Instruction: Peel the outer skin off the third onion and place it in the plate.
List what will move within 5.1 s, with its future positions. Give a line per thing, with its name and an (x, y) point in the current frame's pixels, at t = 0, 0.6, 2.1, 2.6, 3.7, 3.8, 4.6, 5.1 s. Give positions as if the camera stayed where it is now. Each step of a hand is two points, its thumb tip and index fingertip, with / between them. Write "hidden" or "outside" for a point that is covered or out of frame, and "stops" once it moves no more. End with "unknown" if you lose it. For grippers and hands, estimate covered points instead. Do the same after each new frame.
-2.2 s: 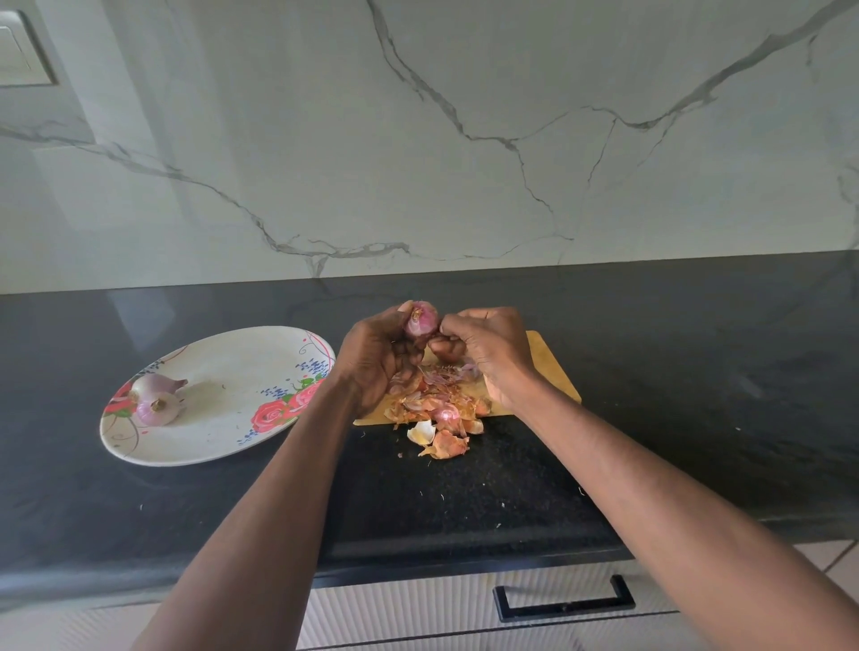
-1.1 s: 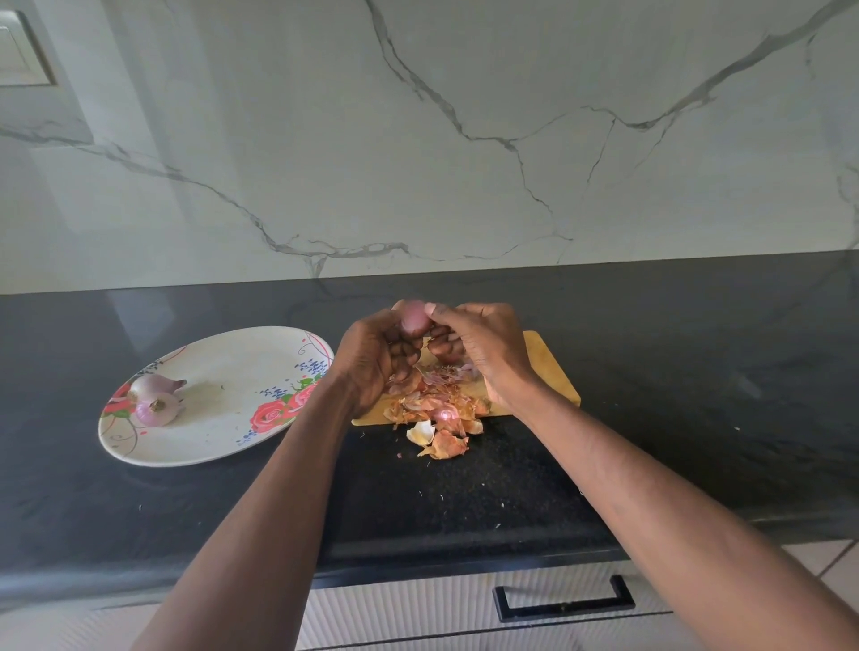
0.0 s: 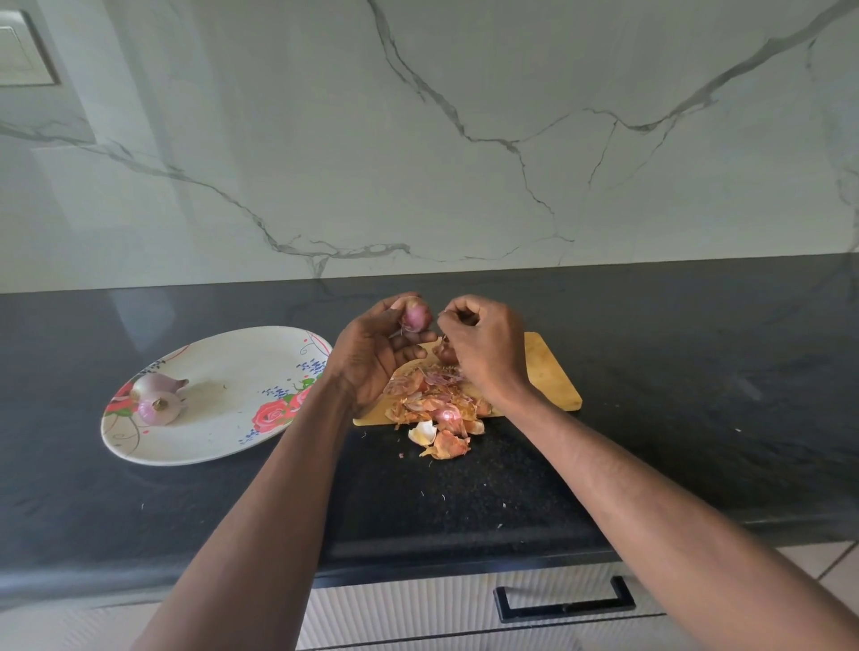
left hand: (402, 311)/(419, 303) (405, 316)/(423, 300) (418, 316)/(424, 303) (418, 319)/(426, 311) (409, 325)/(420, 311) (409, 327)/(421, 311) (404, 322)/(414, 306) (419, 320)/(423, 309)
right hand: (444, 317)/(439, 328) (426, 316)/(433, 310) (440, 328)/(449, 331) (437, 322)/(450, 327) (431, 319)/(435, 320) (439, 318)/(436, 323) (432, 317)/(437, 306) (429, 314)/(439, 326)

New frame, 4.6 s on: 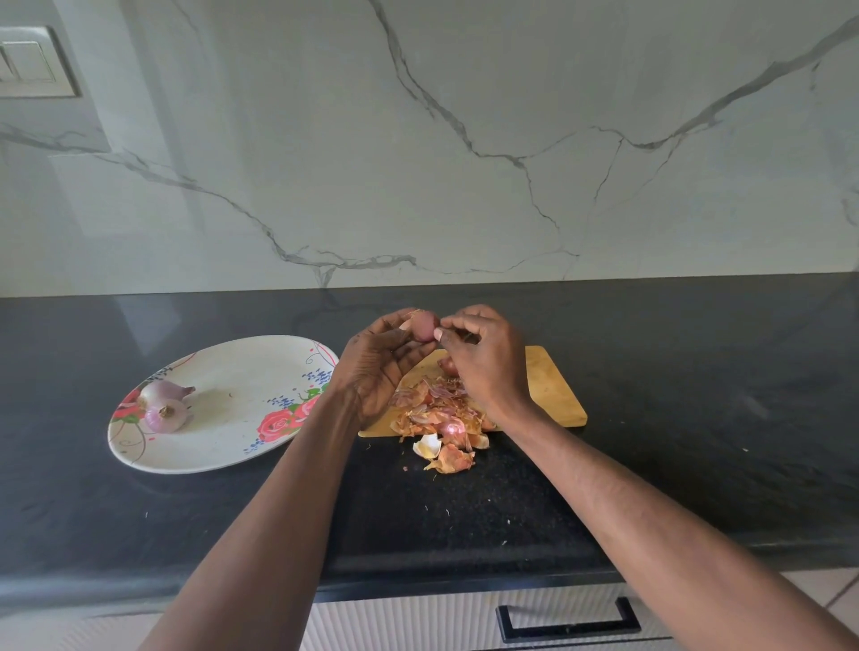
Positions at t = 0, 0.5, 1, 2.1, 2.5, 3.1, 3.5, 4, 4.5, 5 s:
small red onion: (423, 326) (430, 331) (426, 331) (424, 335) (417, 336) (421, 346) (424, 341) (423, 333) (419, 328) (428, 336)
left hand: (410, 334)/(420, 318) (425, 333)/(430, 322) (416, 338)/(428, 323) (415, 324)/(424, 330) (416, 313)/(424, 330) (423, 325)/(427, 339) (417, 328)/(425, 331) (416, 338)/(425, 319) (416, 330)/(420, 318) (424, 345)/(429, 323)
right hand: (438, 330)/(443, 319) (436, 326)/(446, 339) (445, 322)/(446, 328) (459, 323)/(464, 318) (428, 334)/(432, 320) (434, 340)/(435, 347) (446, 326)/(440, 330) (458, 322)/(451, 329) (439, 328)/(441, 321) (439, 333)/(437, 335)

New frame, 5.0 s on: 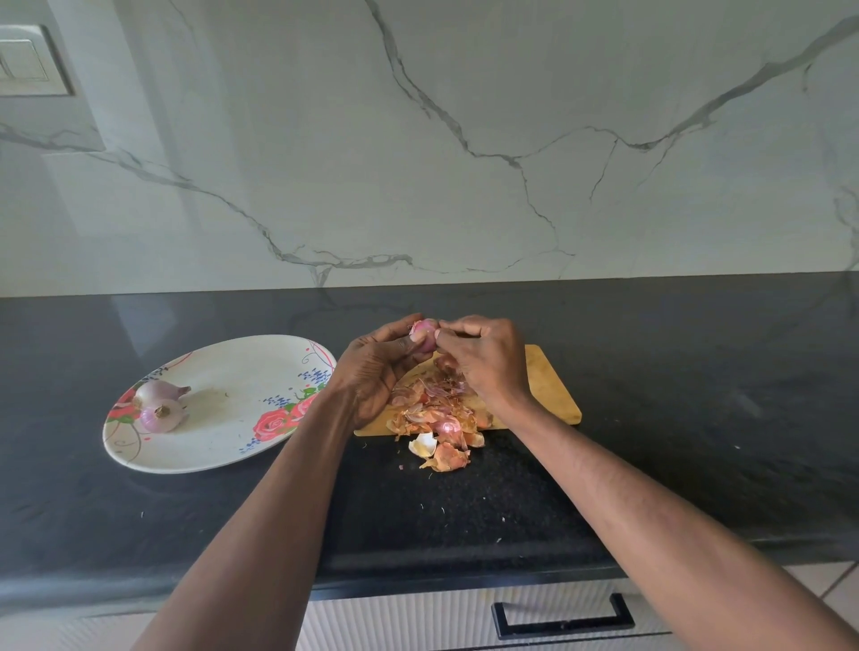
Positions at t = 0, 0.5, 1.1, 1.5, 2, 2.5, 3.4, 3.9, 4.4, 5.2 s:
left hand: (420, 345)/(425, 323) (426, 351)/(431, 325) (435, 352)/(436, 326) (438, 353)/(437, 328) (437, 354)/(431, 323) (438, 354)/(434, 327) (434, 355)/(433, 328) (438, 347)/(425, 322) (440, 350)/(430, 330) (410, 329)/(423, 334)
right hand: (434, 332)/(432, 334) (435, 332)/(437, 337) (436, 334)/(441, 341) (448, 335)/(448, 344) (450, 333)/(446, 339) (461, 326)/(457, 334) (461, 333)/(458, 328) (438, 329)/(437, 332) (453, 332)/(452, 332) (425, 345)/(424, 335)

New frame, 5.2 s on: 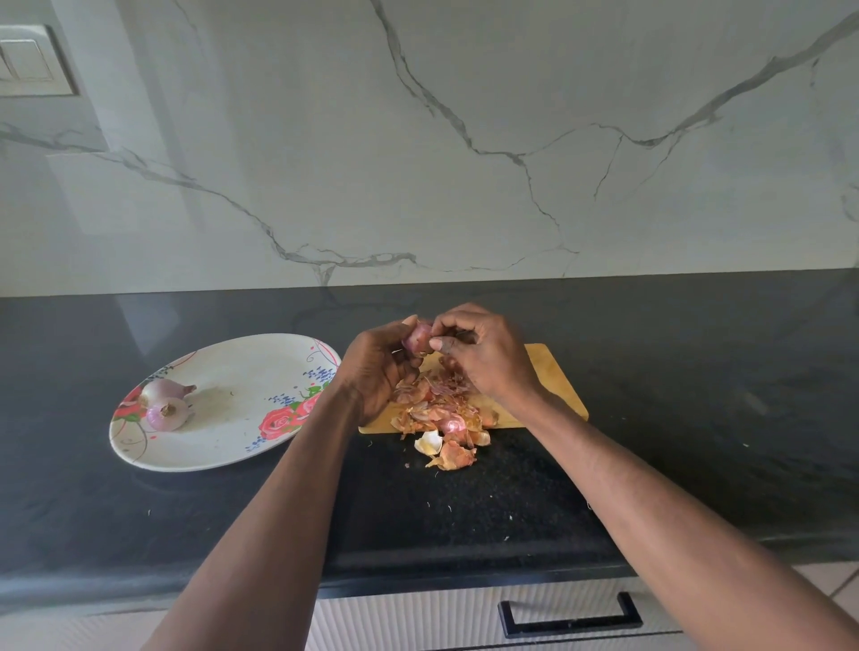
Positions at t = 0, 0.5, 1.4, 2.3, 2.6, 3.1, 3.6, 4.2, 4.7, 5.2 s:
small red onion: (419, 337) (420, 340) (422, 347) (421, 341) (425, 332) (428, 334) (424, 333) (432, 340) stops
left hand: (415, 327)/(429, 332) (418, 327)/(430, 337) (422, 332)/(432, 343) (419, 326)/(431, 340) (416, 334)/(427, 326) (417, 333)/(431, 331) (410, 327)/(424, 328) (422, 340)/(433, 333) stops
right hand: (431, 343)/(429, 333) (438, 342)/(432, 329) (439, 350)/(430, 331) (449, 342)/(436, 336) (429, 331)/(435, 340) (445, 330)/(444, 338) (457, 334)/(453, 332) (439, 337)/(444, 329) (438, 334)/(439, 338) (442, 335)/(439, 343)

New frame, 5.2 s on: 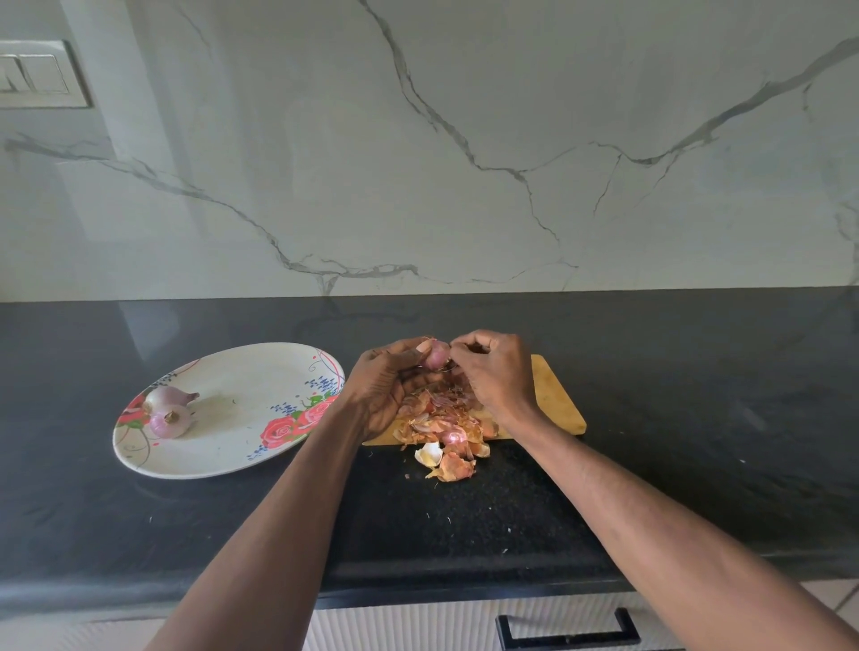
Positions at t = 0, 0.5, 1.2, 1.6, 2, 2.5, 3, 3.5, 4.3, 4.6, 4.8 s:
small red onion: (436, 354) (434, 352) (430, 347) (433, 351) (427, 348) (433, 349) (436, 350) (430, 343) stops
left hand: (426, 355)/(437, 347) (430, 355)/(439, 345) (424, 348)/(434, 340) (426, 353)/(436, 346) (418, 349)/(432, 344) (423, 350)/(434, 345) (434, 359)/(434, 345) (420, 346)/(432, 341) (419, 345)/(433, 330) (421, 338)/(427, 319) (422, 340)/(427, 323)
right hand: (444, 347)/(440, 354) (441, 347)/(436, 356) (442, 346)/(439, 342) (443, 349)/(443, 358) (457, 350)/(454, 348) (444, 345)/(444, 342) (434, 345)/(455, 363) (456, 346)/(465, 353) (451, 345)/(449, 342) (458, 346)/(458, 334) (444, 350)/(440, 323)

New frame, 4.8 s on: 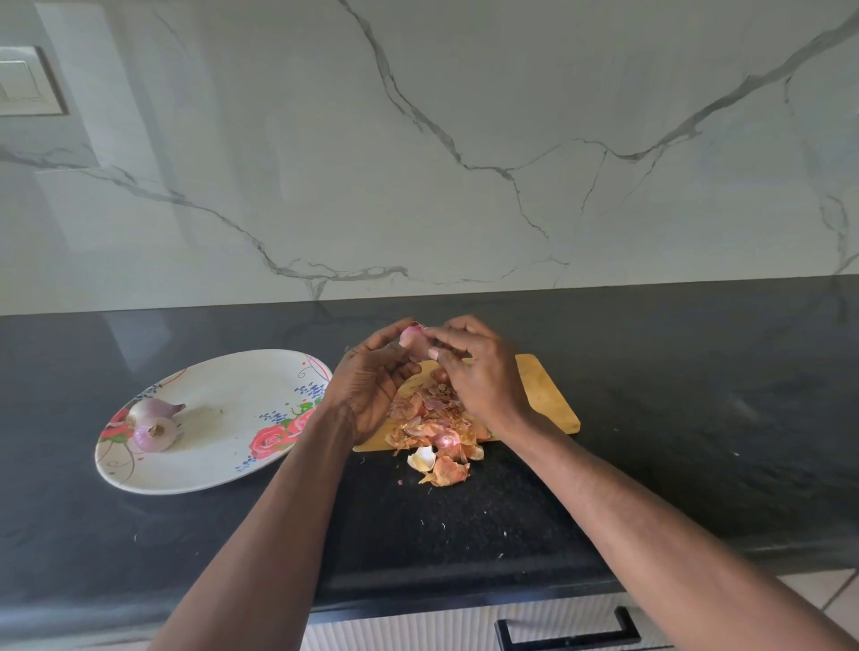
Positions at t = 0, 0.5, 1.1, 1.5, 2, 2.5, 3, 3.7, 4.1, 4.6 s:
left hand: (411, 343)/(416, 325) (399, 335)/(412, 337) (405, 334)/(419, 340) (400, 334)/(419, 343) (407, 335)/(415, 343) (406, 352)/(418, 333) (411, 354)/(419, 326) (425, 348)/(429, 328) (420, 349)/(427, 332) (419, 341)/(421, 330)
right hand: (434, 353)/(429, 325) (441, 352)/(435, 350) (438, 353)/(423, 330) (433, 350)/(430, 335) (442, 357)/(423, 344) (421, 339)/(420, 341) (431, 343)/(436, 327) (430, 343)/(442, 358) (441, 339)/(446, 354) (434, 340)/(434, 335)

